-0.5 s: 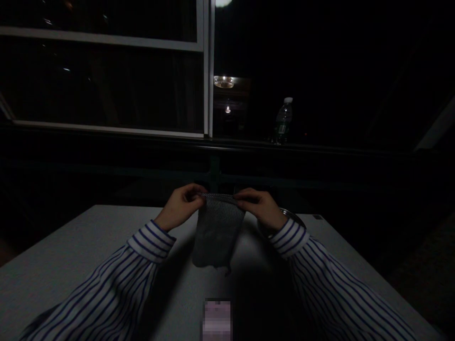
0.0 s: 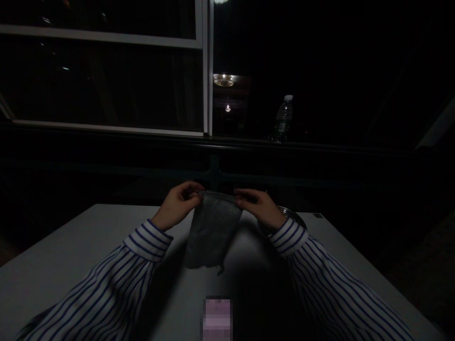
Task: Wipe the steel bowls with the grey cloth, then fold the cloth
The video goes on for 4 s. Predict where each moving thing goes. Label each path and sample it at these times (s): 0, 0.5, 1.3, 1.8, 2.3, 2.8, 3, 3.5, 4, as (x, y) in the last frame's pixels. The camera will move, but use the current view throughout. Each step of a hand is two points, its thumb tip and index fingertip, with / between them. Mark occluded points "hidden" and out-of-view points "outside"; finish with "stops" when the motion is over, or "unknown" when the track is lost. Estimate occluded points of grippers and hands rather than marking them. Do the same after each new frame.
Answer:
grey cloth: (213, 230) (216, 225) (214, 231) (220, 253) (221, 256) (220, 253) (220, 252) (221, 249) (222, 247)
left hand: (204, 196)/(204, 191) (206, 194)/(204, 187) (206, 196)/(203, 191) (210, 215)/(209, 216) (215, 227)/(213, 218) (217, 239)/(214, 224) (216, 241)/(216, 225) (215, 262)/(216, 239) (211, 282)/(214, 249)
right hand: (236, 203)/(232, 193) (237, 198)/(233, 193) (236, 201)/(231, 199) (227, 214)/(225, 215) (224, 230)/(222, 221) (223, 235)/(221, 225) (224, 236)/(222, 225) (226, 249)/(222, 238) unknown

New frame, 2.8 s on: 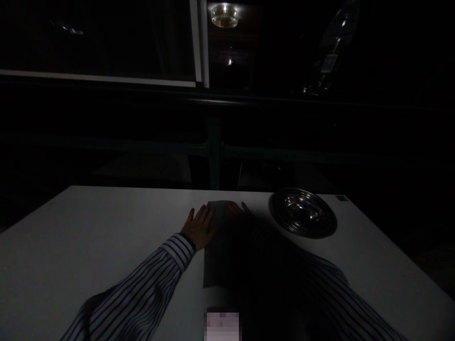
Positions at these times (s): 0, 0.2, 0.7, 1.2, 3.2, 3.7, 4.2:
left hand: (219, 227)/(215, 209) (218, 231)/(218, 211) (217, 257)/(218, 228) (214, 283)/(216, 243) (213, 277)/(216, 274) (214, 303)/(220, 271) (210, 278)/(218, 271)
right hand: (227, 222)/(224, 209) (228, 224)/(225, 209) (230, 239)/(225, 225) unknown

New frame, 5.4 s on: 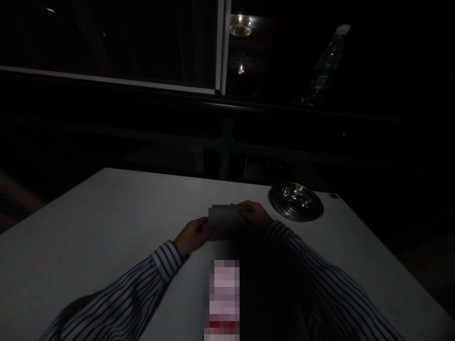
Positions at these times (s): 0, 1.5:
left hand: (216, 230)/(217, 223) (217, 207)/(213, 214)

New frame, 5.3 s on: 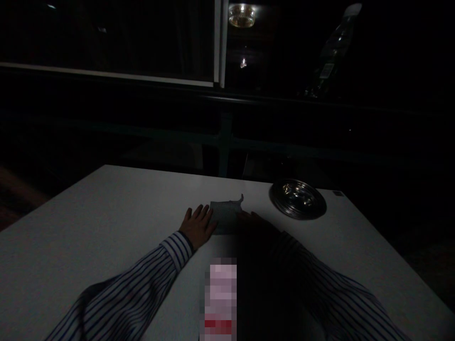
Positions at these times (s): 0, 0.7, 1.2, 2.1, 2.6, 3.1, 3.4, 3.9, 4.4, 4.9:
grey cloth: (226, 217) (220, 221) (220, 218) (220, 220) (229, 216) (220, 229) (220, 226) (218, 215) (217, 215) (212, 225)
left hand: (214, 224)/(214, 211) (211, 210)/(211, 208) (219, 207)/(221, 205) (215, 207)/(218, 206) (207, 213)/(208, 201) (217, 213)/(220, 219) (216, 209)/(218, 209) (202, 195)/(211, 198) (198, 195)/(202, 196) (212, 201)/(216, 205)
right hand: (246, 232)/(236, 225) (219, 212)/(219, 207) (223, 207)/(220, 203) (223, 198)/(222, 200) (233, 198)/(231, 199) (228, 201)/(224, 204) (228, 197)/(226, 199) (237, 190)/(234, 191) (239, 193)/(236, 194) (219, 202)/(216, 206)

